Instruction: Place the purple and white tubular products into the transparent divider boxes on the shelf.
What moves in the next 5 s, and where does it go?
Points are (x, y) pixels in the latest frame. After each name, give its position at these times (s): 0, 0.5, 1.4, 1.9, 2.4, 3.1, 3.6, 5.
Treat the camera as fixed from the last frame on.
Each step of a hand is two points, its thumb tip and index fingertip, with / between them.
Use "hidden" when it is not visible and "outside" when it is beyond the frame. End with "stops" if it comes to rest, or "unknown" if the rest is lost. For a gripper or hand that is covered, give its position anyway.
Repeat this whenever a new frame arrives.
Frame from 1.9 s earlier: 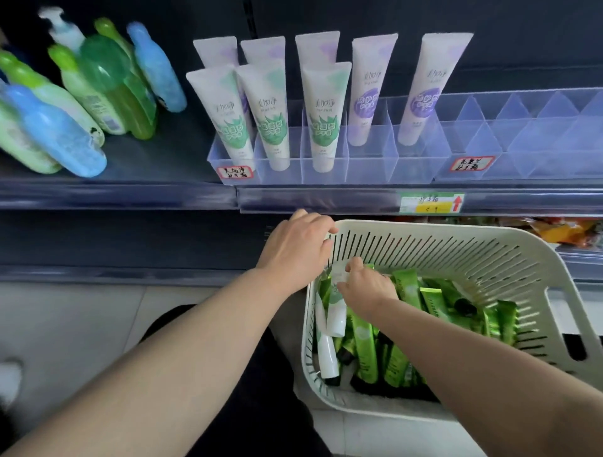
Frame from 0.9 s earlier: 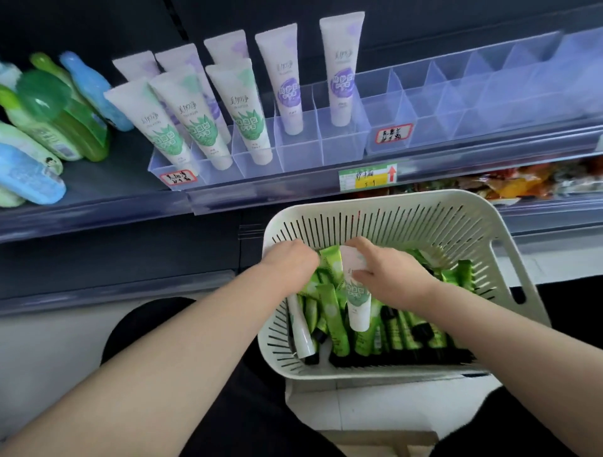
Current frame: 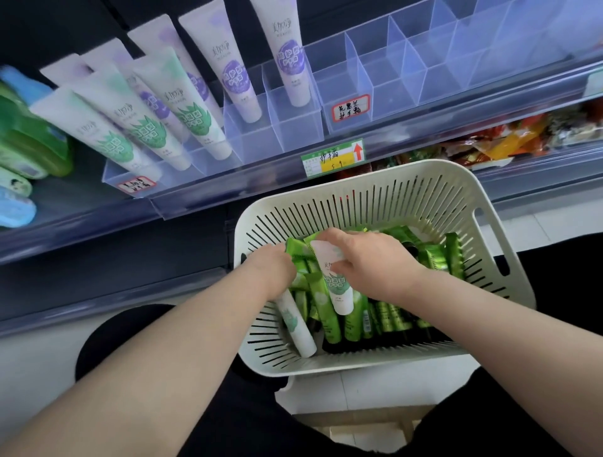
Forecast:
white tube with green leaf print: (334, 278) (338, 274) outside (242, 51) (233, 73) (209, 81) stops
white tube with green leaf print: (292, 320) (287, 286) (212, 75) (191, 74) (157, 91) stops
transparent divider box of white and purple tubes: (217, 141) (217, 141) (217, 141) (217, 141) (217, 141) (220, 146) (218, 143) (160, 165)
left hand: (272, 279)/(272, 279) (280, 249)/(275, 251) (185, 38)/(196, 35) (167, 60)/outside (187, 130)/(218, 75) (185, 183)/(199, 134) (172, 173)/(185, 140) (264, 139)/(280, 99)
right hand: (331, 255)/(315, 228) (340, 233)/(323, 209) outside (266, 15)/outside (278, 57)/outside (321, 163)/(295, 107) (297, 163)/(273, 115) (341, 140)/(327, 82)

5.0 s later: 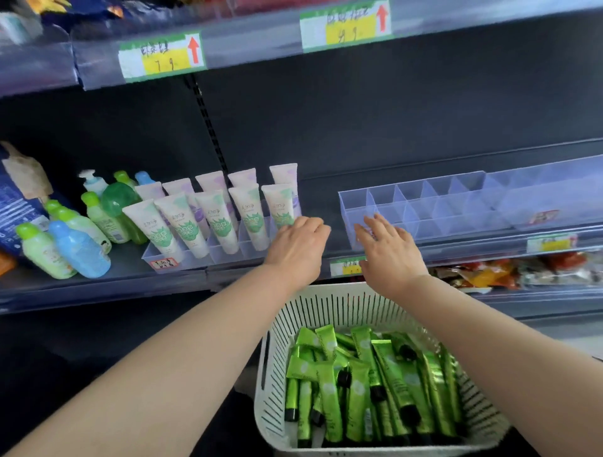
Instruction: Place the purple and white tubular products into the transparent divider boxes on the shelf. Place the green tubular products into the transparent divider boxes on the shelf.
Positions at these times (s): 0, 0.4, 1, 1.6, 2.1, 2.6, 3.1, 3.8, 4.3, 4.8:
transparent divider box: (421, 211) (420, 211) (386, 217) stops
green tube with black cap: hidden hidden hidden hidden hidden hidden (355, 397) (417, 180) (434, 168) (434, 174)
green tube with black cap: hidden hidden hidden (397, 377) (397, 377) (399, 390) (416, 393) (481, 180) (479, 154) (458, 168)
left hand: (312, 246)/(326, 223) (366, 252)/(379, 221) (323, 251)/(333, 233) (322, 321)/(335, 315) (341, 347)/(355, 339) (339, 361)/(354, 346) (365, 370)/(357, 364) (399, 155)/(402, 158) (433, 135)/(436, 140) (432, 149)/(439, 132)
right hand: (364, 255)/(357, 218) (422, 255)/(425, 212) (380, 258)/(368, 223) (387, 308)/(368, 308) (403, 335)/(382, 326) (383, 353)/(378, 332) (398, 357)/(394, 347) (490, 143)/(478, 141) (494, 122)/(482, 118) (465, 133)/(455, 134)

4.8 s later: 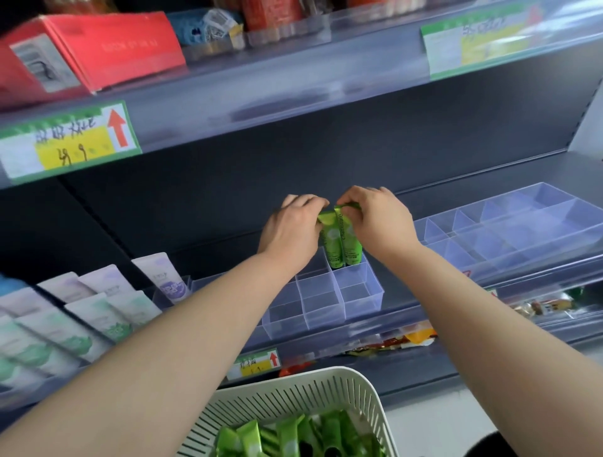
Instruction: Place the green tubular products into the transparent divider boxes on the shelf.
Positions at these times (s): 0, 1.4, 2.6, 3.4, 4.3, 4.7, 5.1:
green tube with black cap: (332, 241) (331, 229) stops
green tube with black cap: hidden hidden hidden (274, 385) (351, 260) (343, 271) (342, 265)
green tube with black cap: hidden hidden outside (324, 398) (381, 265) (363, 277) (356, 286)
left hand: (318, 218)/(325, 197) outside/(267, 433) outside (260, 350)/(260, 351) (337, 232)/(342, 233) (327, 248)/(332, 227) (306, 277)/(313, 243)
right hand: (348, 200)/(340, 199) (322, 443)/(332, 443) outside/(299, 445) (316, 340)/(310, 331) (382, 219)/(371, 215) (363, 238)/(356, 231) (351, 261)/(345, 241)

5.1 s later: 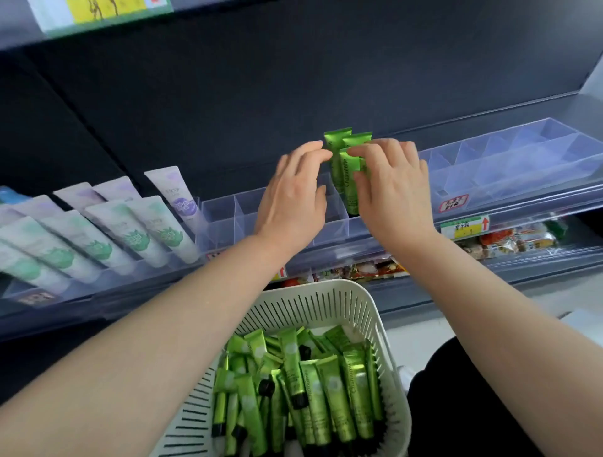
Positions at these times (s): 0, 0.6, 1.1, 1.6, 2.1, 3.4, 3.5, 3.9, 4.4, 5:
green tube with black cap: hidden hidden hidden hidden (284, 349) (305, 167) (300, 166) stops
green tube with black cap: hidden (337, 406) (339, 401) (333, 350) (315, 326) (331, 198) (321, 186) (312, 166) (313, 176) (314, 170)
left hand: (317, 186)/(325, 153) (275, 344)/(278, 316) (281, 362)/(291, 342) (309, 374)/(308, 350) (274, 322)/(277, 315) (275, 147)/(298, 121) (263, 152)/(291, 120) (258, 188)/(284, 169) (262, 201)/(285, 183) (273, 283)/(293, 277)
right hand: (361, 170)/(356, 151) (332, 357)/(313, 339) (323, 369)/(318, 354) (325, 331)/(319, 326) (311, 304)/(304, 298) (334, 152)/(324, 152) (324, 138)/(312, 138) (317, 130)/(301, 130) (320, 150)/(305, 139) (316, 281)/(313, 278)

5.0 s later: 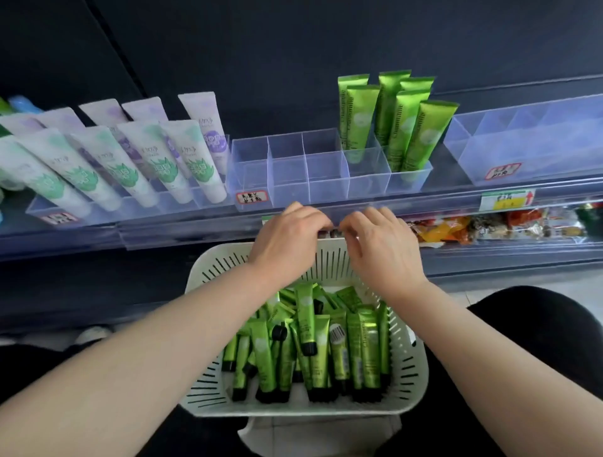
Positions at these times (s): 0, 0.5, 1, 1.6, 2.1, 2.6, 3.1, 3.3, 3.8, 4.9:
green tube with black cap: (305, 318) (305, 318) (308, 315) (312, 319) (315, 261) (366, 110) (361, 136) (360, 134) (357, 128) (357, 128)
green tube with black cap: (370, 351) (370, 354) (365, 332) (368, 311) (376, 256) (421, 168) (419, 140) (404, 124) (378, 145) (377, 142)
left hand: (304, 229)/(326, 227) (288, 307)/(297, 297) (297, 306)/(294, 289) (312, 301)/(306, 281) (320, 240)/(324, 225) (358, 88)/(371, 68) (358, 109)/(374, 87) (356, 110)/(363, 81) (338, 140)/(348, 113) (300, 304)/(308, 292)
right hand: (350, 233)/(347, 229) (371, 314)/(362, 311) (355, 294)/(348, 297) (354, 273)/(347, 277) (375, 223)/(371, 225) (434, 118)/(422, 123) (434, 93)/(422, 98) (424, 62)/(411, 70) (385, 105)/(377, 108) (366, 309)/(346, 300)

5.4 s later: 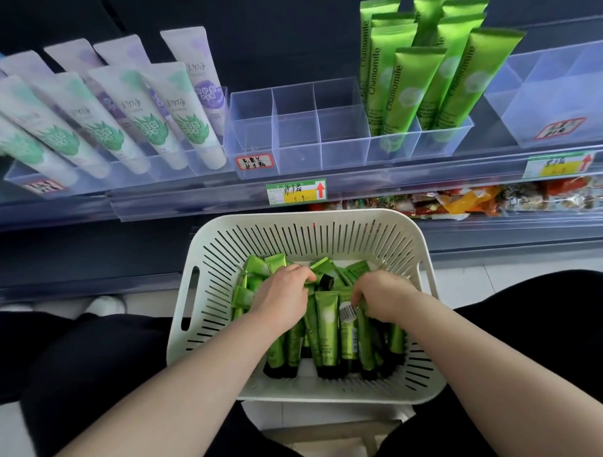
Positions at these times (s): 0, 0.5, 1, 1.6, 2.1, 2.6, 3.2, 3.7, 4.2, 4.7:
green tube with black cap: (328, 332) (328, 334) (317, 301) outside (343, 40) (335, 28) (304, 11) stops
green tube with black cap: (365, 335) (373, 314) (364, 276) (400, 147) (409, 149) (375, 99) (326, 32) (324, 68) stops
left hand: (308, 283)/(316, 271) (310, 307)/(327, 284) (314, 270)/(310, 267) outside (307, 11)/(323, 2) (310, 12)/outside (278, 70)/(288, 58) (287, 81)/(298, 67) (293, 169)/(308, 160) (295, 268)/(304, 259)
right hand: (373, 305)/(354, 304) (367, 281)/(367, 284) (371, 248)/(362, 251) (411, 100)/(401, 115) (413, 115)/(405, 120) (393, 33)/(377, 47) outside (342, 21)/(317, 9) (350, 168)/(327, 155) (348, 288)/(340, 270)

